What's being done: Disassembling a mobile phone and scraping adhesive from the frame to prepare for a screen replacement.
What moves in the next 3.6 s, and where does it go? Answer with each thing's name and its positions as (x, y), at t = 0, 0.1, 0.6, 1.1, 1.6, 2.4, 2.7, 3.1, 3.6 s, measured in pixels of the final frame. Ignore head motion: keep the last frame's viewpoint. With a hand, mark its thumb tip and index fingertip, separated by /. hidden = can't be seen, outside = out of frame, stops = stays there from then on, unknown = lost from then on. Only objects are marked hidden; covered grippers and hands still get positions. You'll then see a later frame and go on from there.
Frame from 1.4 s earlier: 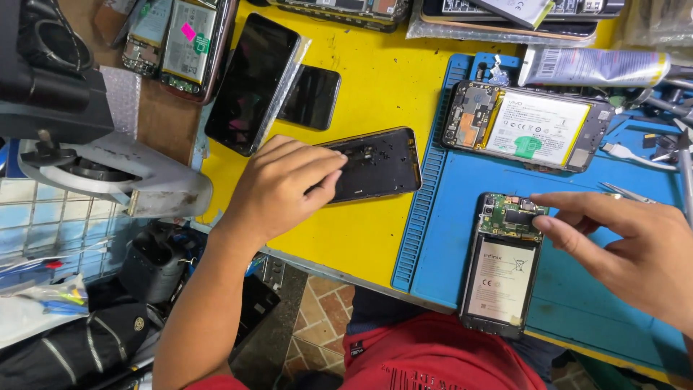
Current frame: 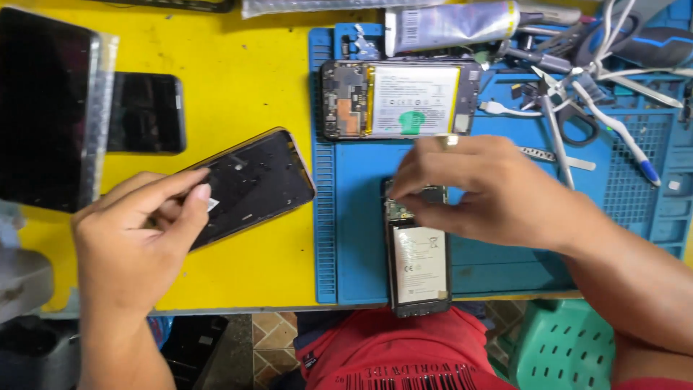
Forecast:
black plastic motherboard cover with white sticker: (230, 191) (230, 191) (230, 191) (230, 191) (230, 191) (222, 186) (233, 186) (259, 169) (452, 157)
small round copper-coloured phone part: hidden hidden hidden hidden (378, 185) (282, 186) stops
left hand: (199, 185)/(201, 174) (196, 172)/(194, 162) (444, 194)/(435, 194) (430, 205)/(427, 199) (363, 193)/(359, 190) (219, 208)/(197, 176) (226, 214)/(211, 184) (237, 187)/(232, 136) (460, 193)/(441, 175)
right hand: (399, 206)/(396, 201) (439, 202)/(434, 194) (447, 211)/(435, 181) (453, 209)/(444, 175) (468, 191)/(456, 165) (470, 175)/(459, 160) (471, 176)/(463, 165) (471, 177)/(464, 161) (461, 191)/(474, 159)

